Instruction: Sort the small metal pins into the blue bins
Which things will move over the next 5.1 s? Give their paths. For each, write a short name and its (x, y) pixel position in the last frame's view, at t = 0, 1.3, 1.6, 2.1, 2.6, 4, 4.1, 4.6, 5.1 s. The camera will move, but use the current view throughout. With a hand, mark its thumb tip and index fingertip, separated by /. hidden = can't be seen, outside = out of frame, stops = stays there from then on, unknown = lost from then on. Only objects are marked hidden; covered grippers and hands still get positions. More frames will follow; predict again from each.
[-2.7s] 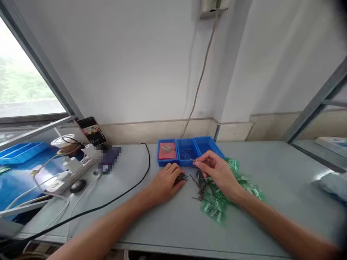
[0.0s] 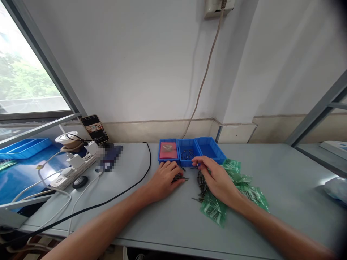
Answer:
small metal pin: (195, 167) (199, 161) (197, 159) (197, 160) (197, 166) (196, 158) (198, 157) (193, 159) hidden
left hand: (184, 180)/(181, 177) (184, 182)/(186, 165) (184, 178)/(186, 168) (185, 183)/(185, 173) (184, 183)/(183, 178) (184, 182)/(182, 180) (184, 182)/(182, 180) (183, 180)/(183, 179) (183, 181)/(181, 177)
right hand: (201, 164)/(193, 163) (203, 161)/(197, 160) (203, 160)/(196, 158) (202, 160)/(195, 160) (200, 159)/(196, 162) (198, 158)/(196, 165) (200, 158)/(197, 165) (195, 160)/(197, 162) (199, 158)/(196, 150)

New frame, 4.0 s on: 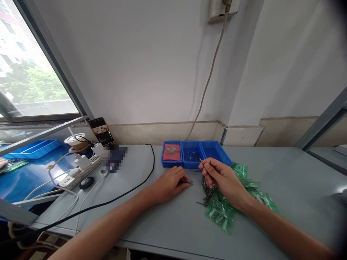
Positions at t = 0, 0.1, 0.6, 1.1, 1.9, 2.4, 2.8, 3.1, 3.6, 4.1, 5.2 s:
small metal pin: hidden hidden hidden hidden hidden hidden hidden hidden (205, 173) (206, 171) (204, 159)
right hand: (204, 161)/(201, 168) (205, 161)/(202, 168) (200, 164)/(202, 165) (204, 161)/(201, 153) (204, 175)/(202, 180) (203, 176)/(197, 180) (199, 176)/(199, 181) (200, 172)/(197, 176) (205, 161)/(201, 167) (207, 158)/(206, 171) (206, 160)/(202, 167)

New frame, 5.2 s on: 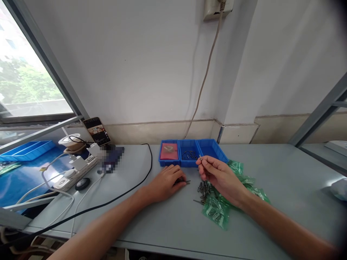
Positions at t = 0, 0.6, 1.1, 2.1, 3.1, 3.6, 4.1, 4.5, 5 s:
small metal pin: (200, 157) (192, 166) (194, 163) (197, 159) (189, 178) hidden hidden hidden hidden
left hand: (186, 184)/(184, 182) (185, 183)/(184, 182) (185, 184)/(184, 182) (185, 183)/(184, 182) (183, 181)/(181, 181) (183, 180)/(183, 179) stops
right hand: (202, 158)/(198, 165) (198, 167)/(195, 169) (196, 164)/(193, 170) (198, 162)/(197, 168) (194, 179)/(192, 180) (199, 174)/(199, 178) (204, 188)/(196, 186) (197, 180)/(199, 186) (198, 184)/(197, 186)

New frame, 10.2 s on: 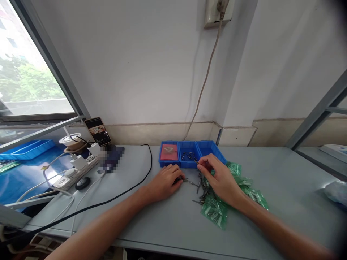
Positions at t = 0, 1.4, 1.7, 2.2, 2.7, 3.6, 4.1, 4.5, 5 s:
small metal pin: (197, 165) (200, 160) (201, 158) (200, 157) (201, 156) (202, 155) (203, 158) (204, 156) (205, 155)
right hand: (200, 164)/(200, 167) (200, 160)/(203, 165) (202, 158)/(202, 164) (201, 158)/(203, 164) (202, 157)/(202, 163) (204, 156)/(203, 164) (203, 157)/(205, 162) (205, 155)/(204, 163) (206, 154)/(205, 163)

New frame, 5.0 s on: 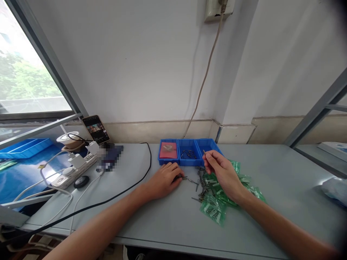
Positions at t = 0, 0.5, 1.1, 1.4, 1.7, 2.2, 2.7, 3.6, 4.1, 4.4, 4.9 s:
small metal pin: (204, 153) (206, 152) (206, 152) (205, 153) (205, 153) (203, 154) (201, 157) (196, 162) (195, 161) (198, 155) (192, 160)
right hand: (206, 152)/(204, 161) (207, 151)/(206, 160) (206, 153)/(206, 160) (204, 154)/(206, 159) (205, 153)/(206, 160) (204, 155)/(202, 158) (202, 157)/(203, 160) (196, 163)/(200, 165) (198, 159)/(197, 163) (201, 156)/(203, 159) (200, 156)/(199, 156)

